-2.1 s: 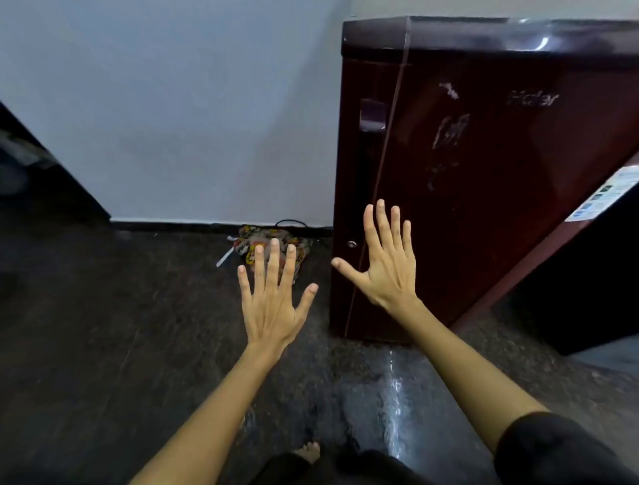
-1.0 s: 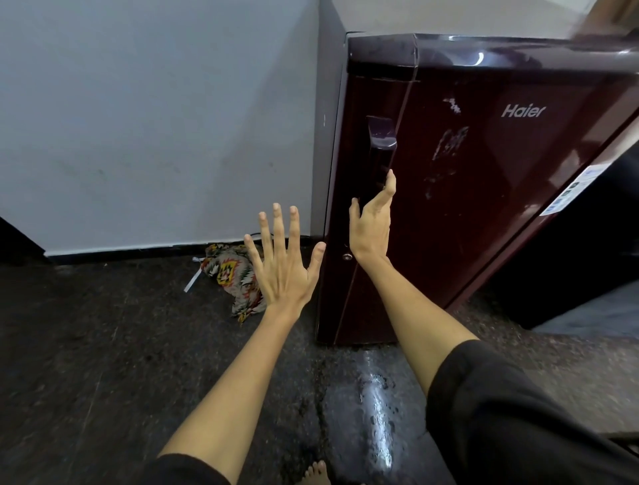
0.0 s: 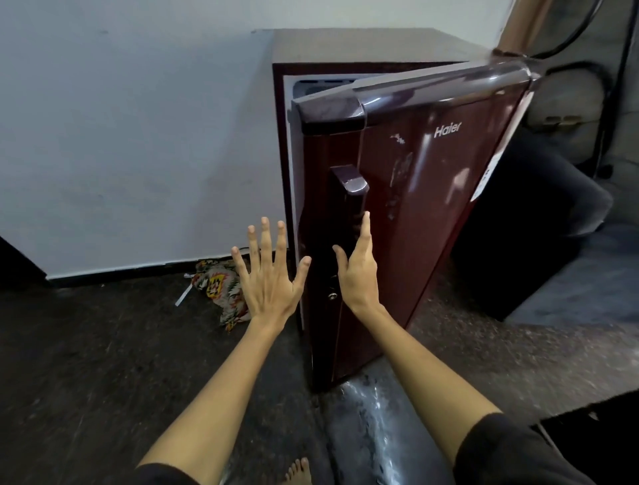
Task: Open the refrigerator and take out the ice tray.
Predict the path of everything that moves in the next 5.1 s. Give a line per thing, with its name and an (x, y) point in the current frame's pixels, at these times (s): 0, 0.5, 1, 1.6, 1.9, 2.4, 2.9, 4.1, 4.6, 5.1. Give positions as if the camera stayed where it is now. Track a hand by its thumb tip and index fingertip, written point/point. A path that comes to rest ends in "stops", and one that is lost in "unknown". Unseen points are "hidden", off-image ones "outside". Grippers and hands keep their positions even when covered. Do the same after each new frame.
maroon refrigerator door: (399, 205) (433, 249) (469, 270) (511, 267) (522, 269) (517, 262) (502, 259) stops
left hand: (308, 258)/(279, 222) (416, 320)/(408, 285) (562, 360)/(602, 323) outside outside outside (559, 432)/(576, 394) (343, 143)/(324, 130) (316, 118)/(306, 108) (320, 118)/(324, 115)
right hand: (340, 247)/(373, 213) (465, 319)/(505, 276) (614, 356)/outside outside outside outside (614, 455)/(623, 426) (388, 134)/(400, 131) (392, 110)/(389, 111) (387, 110)/(383, 115)

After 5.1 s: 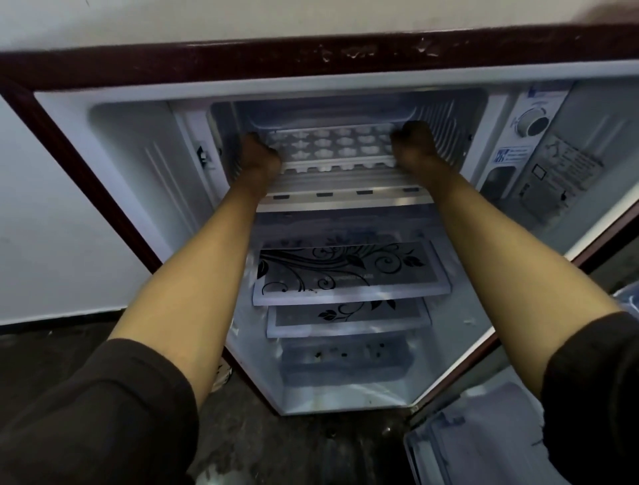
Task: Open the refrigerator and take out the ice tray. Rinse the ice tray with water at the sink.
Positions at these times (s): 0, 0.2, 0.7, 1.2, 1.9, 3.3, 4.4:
white ice tray: (332, 148) (332, 157) (318, 399) outside hidden hidden hidden
left hand: (267, 151)/(271, 147) (248, 159)/(262, 154) (201, 386)/(212, 372) outside unknown
right hand: (396, 133)/(390, 139) (413, 145)/(405, 150) (467, 458)/(461, 414) unknown

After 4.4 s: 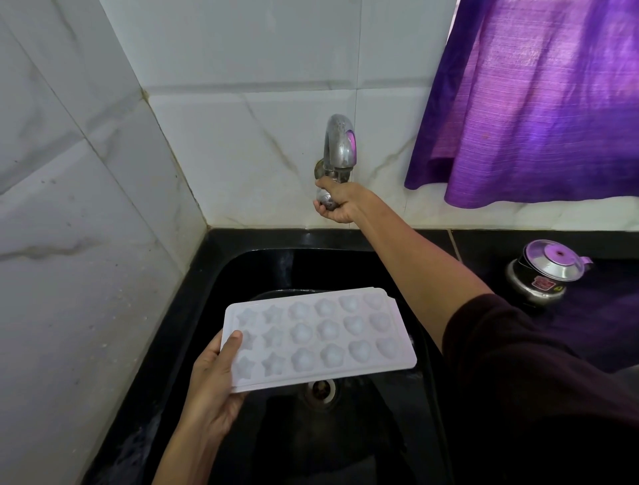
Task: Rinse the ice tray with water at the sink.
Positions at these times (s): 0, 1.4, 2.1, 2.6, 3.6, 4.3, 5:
white ice tray: (318, 338) (325, 334) (317, 328) (292, 285) (324, 285) (308, 277) (324, 279)
left hand: (242, 330)/(251, 322) (251, 325)/(260, 314) (240, 315)/(250, 306) (230, 280)/(235, 272) (255, 275)/(260, 269) (241, 269)/(247, 264) (254, 268)/(260, 265)
right hand: (313, 187)/(319, 194) (312, 182)/(318, 189) (339, 206)/(346, 218) (309, 290)/(350, 251) (308, 290)/(329, 242) (319, 303)/(325, 259) (325, 278)/(328, 240)

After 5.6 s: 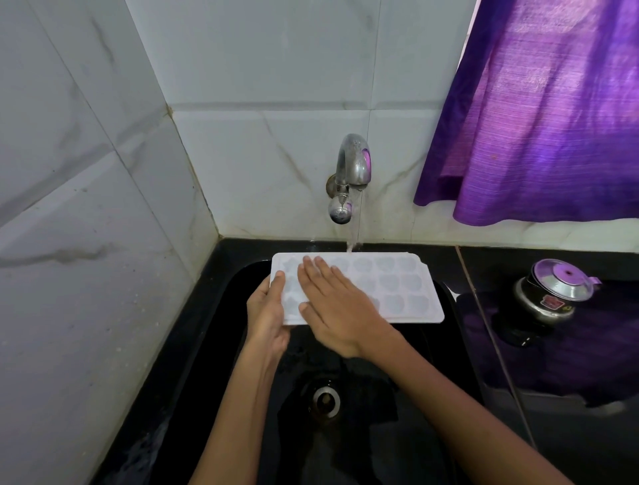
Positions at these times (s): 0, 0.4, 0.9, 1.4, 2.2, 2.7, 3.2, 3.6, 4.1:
white ice tray: (354, 288) (350, 293) (362, 293) (362, 295) (360, 294) (368, 294) (356, 285) (348, 287) (347, 293)
left hand: (283, 274)/(294, 270) (267, 282)/(288, 284) (279, 277)/(298, 278) (281, 280)/(298, 280) (280, 281)/(298, 281) (287, 282)/(307, 281) (275, 276)/(297, 277) (267, 277)/(290, 280) (263, 285)/(286, 288)
right hand: (301, 298)/(301, 261) (319, 299)/(319, 260) (319, 298)/(318, 260) (314, 304)/(311, 267) (339, 299)/(336, 263) (320, 306)/(315, 269) (318, 315)/(305, 280) (309, 333)/(292, 297) (297, 339)/(285, 302)

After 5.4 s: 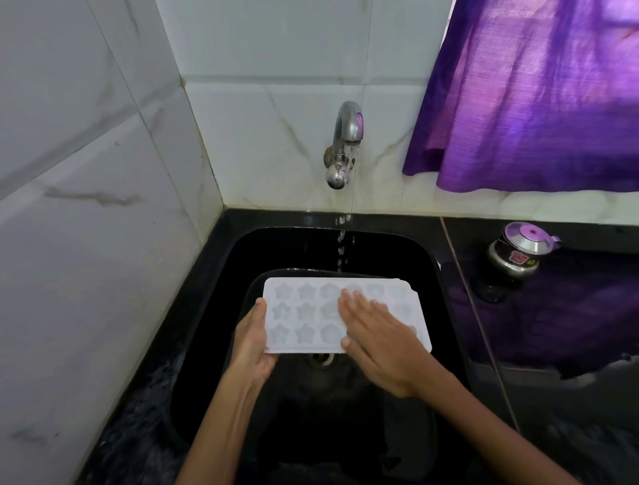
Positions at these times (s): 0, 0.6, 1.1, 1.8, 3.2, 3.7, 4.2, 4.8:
white ice tray: (344, 315) (325, 310) (343, 332) (348, 344) (314, 263) (323, 260) (330, 259) (349, 251)
left hand: (262, 298)/(284, 298) (257, 300)/(269, 298) (271, 321)/(281, 324) (269, 347)/(280, 346) (247, 253)/(250, 246) (258, 251)/(261, 243) (264, 249)/(268, 241) (282, 242)/(288, 232)
right hand: (348, 334)/(342, 290) (401, 312)/(399, 292) (414, 340)/(412, 329) (425, 354)/(424, 358) (337, 266)/(344, 240) (349, 253)/(357, 228) (331, 261)/(331, 234) (310, 252)/(311, 225)

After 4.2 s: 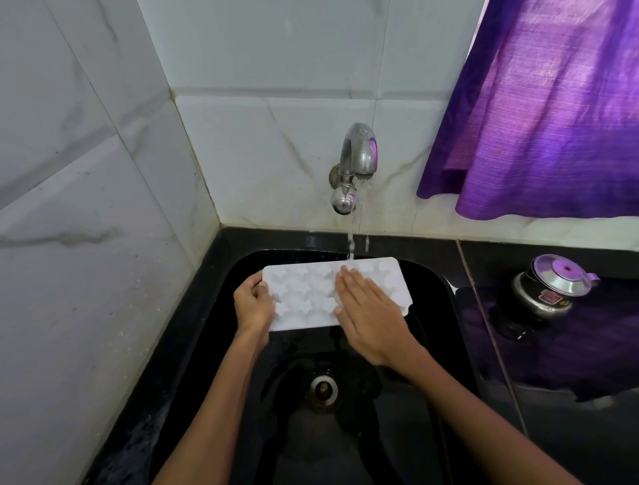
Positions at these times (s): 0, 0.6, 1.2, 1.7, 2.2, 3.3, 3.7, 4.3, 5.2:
white ice tray: (335, 293) (357, 285) (373, 285) (352, 278) (332, 321) (351, 398) (360, 417) (357, 425) (328, 353)
left hand: (261, 283)/(266, 272) (281, 275)/(289, 263) (295, 273)/(300, 262) (279, 273)/(284, 260) (250, 306)/(256, 292) (259, 384)/(261, 364) (263, 410)/(262, 391) (265, 420)/(261, 400) (251, 338)/(262, 332)
right hand: (337, 306)/(337, 269) (313, 295)/(314, 259) (302, 294)/(299, 264) (332, 289)/(332, 255) (417, 307)/(418, 287) (434, 404)/(443, 393) (448, 426)/(458, 434) (445, 426)/(453, 437) (400, 351)/(404, 337)

